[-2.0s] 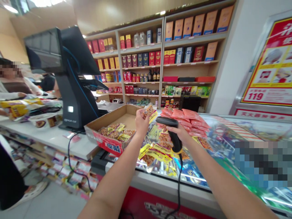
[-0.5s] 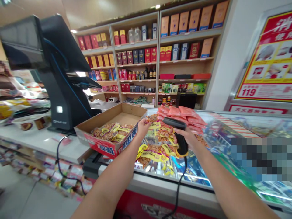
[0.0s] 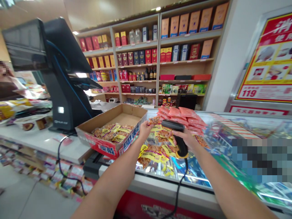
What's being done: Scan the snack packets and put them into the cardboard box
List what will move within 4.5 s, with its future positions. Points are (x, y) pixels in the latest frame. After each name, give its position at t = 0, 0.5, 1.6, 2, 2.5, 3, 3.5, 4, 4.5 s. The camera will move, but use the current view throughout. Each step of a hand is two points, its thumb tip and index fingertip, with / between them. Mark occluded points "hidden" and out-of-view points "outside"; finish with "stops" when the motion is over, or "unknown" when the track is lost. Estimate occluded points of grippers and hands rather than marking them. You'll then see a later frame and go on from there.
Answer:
black handheld barcode scanner: (177, 135) (177, 134) (148, 126) (175, 125) (176, 131) (173, 134) (173, 134) (171, 134) (151, 128)
yellow-edged snack packet: (155, 154) (155, 154) (155, 154) (152, 155) (150, 127) (152, 125) (152, 123) (151, 123) hidden
left hand: (155, 125)/(150, 126) (154, 125)/(151, 125) (119, 108)/(120, 109) (151, 153)/(153, 143) (152, 130)/(149, 125) (152, 125)/(149, 123) (151, 123)/(147, 122) (150, 122)/(147, 121) (110, 111)/(97, 107)
right hand: (171, 132)/(170, 133) (171, 131)/(169, 131) (141, 123)/(141, 125) (169, 121)/(168, 124) (170, 127)/(169, 130) (166, 131)/(165, 133) (166, 131)/(167, 135) (164, 131)/(164, 134) (143, 126)/(144, 126)

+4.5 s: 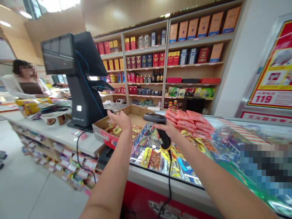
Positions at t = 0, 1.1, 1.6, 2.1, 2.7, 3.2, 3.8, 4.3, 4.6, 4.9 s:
black handheld barcode scanner: (161, 128) (184, 134) (182, 137) (181, 137) (177, 134) (161, 127) (189, 132) (187, 134) (187, 134) (184, 138)
yellow-edged snack packet: (151, 159) (164, 125) (161, 127) (161, 127) (154, 119) hidden hidden hidden hidden hidden
yellow-edged snack packet: hidden hidden hidden hidden hidden hidden (171, 134) (170, 131) (164, 123) (153, 125)
left hand: (122, 111)/(112, 107) (162, 126)/(161, 124) (161, 128)/(159, 127) (161, 128)/(159, 127) (153, 120)/(152, 120) (128, 113)/(129, 114) (172, 130)/(167, 133) (171, 137)/(166, 135) (160, 123)/(158, 124) (158, 122)/(158, 125)
right hand: (154, 126)/(154, 126) (179, 130)/(178, 132) (175, 133)/(175, 136) (174, 133)/(174, 137) (170, 131)/(171, 132) (153, 124)/(154, 126) (182, 127)/(182, 130) (180, 130)/(180, 132) (181, 130)/(180, 133) (177, 134)/(176, 134)

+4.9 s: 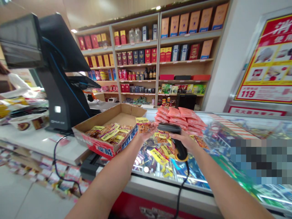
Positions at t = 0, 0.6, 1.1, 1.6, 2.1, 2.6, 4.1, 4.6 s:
black handheld barcode scanner: (176, 137) (175, 140) (174, 138) (150, 128) (175, 128) (181, 133) (174, 133) (150, 128)
yellow-edged snack packet: (144, 125) (144, 125) (143, 118) hidden hidden hidden hidden hidden
yellow-edged snack packet: hidden hidden hidden hidden hidden (164, 134) (148, 121) hidden
left hand: (149, 121)/(150, 124) (149, 121)/(149, 124) (146, 119)/(145, 119) unknown
right hand: (169, 134)/(167, 134) (167, 137)/(168, 141) (166, 134)/(166, 135) (142, 126)/(143, 129) (168, 124)/(168, 125) (173, 129)/(175, 132) (166, 129)/(167, 131) (141, 125)/(142, 128)

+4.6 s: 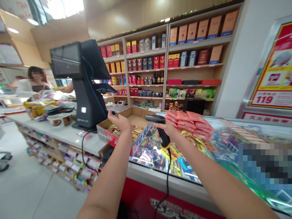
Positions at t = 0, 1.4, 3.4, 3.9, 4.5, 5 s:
black handheld barcode scanner: (161, 128) (188, 136) (178, 133) (168, 130) (189, 136) (187, 136)
yellow-edged snack packet: hidden (173, 139) (148, 114) hidden hidden hidden
yellow-edged snack packet: hidden hidden hidden hidden (168, 137) (162, 130)
left hand: (121, 116)/(113, 110) (171, 142)/(172, 137) (143, 118)/(146, 116) (137, 125)/(139, 122) (170, 143)/(166, 134) (163, 130)/(160, 128)
right hand: (154, 125)/(155, 127) (181, 131)/(183, 135) (168, 129)/(168, 129) (162, 128)/(163, 129) (182, 131)/(182, 135) (180, 132)/(181, 135)

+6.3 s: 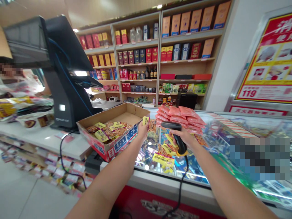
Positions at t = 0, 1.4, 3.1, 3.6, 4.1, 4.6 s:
black handheld barcode scanner: (176, 134) (178, 129) (162, 126) (158, 126) (183, 129) (183, 132)
yellow-edged snack packet: (164, 156) (161, 143) (137, 111) hidden hidden hidden
yellow-edged snack packet: hidden hidden hidden hidden (170, 136) (160, 126)
left hand: (151, 122)/(148, 121) (160, 138)/(156, 134) (136, 111)/(134, 113) (122, 108)/(121, 110) (170, 135)/(167, 130) (155, 125)/(152, 125)
right hand: (169, 131)/(171, 133) (171, 125)/(170, 125) (155, 124)/(156, 123) (151, 123)/(152, 124) (176, 124)/(177, 127) (176, 128)/(176, 132)

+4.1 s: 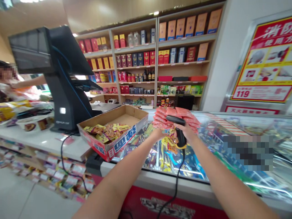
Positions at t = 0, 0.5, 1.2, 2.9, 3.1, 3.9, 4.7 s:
black handheld barcode scanner: (179, 128) (179, 132) (179, 132) (180, 129) (182, 131) (179, 135) (178, 136)
yellow-edged snack packet: (167, 136) (158, 127) (157, 125) hidden hidden hidden hidden
yellow-edged snack packet: hidden (169, 148) (169, 148) (169, 150) (168, 144) (158, 128) (158, 128)
left hand: (168, 135)/(164, 130) (153, 126)/(150, 126) (151, 125)/(148, 127) (167, 151)/(166, 140) (166, 148)/(164, 141) (156, 127)/(155, 129) (156, 127)/(156, 126)
right hand: (173, 124)/(173, 127) (173, 128)/(173, 132) (173, 128)/(173, 133) (173, 124)/(174, 127) (175, 127)/(176, 130) (173, 132)/(173, 134) (172, 132)/(172, 134)

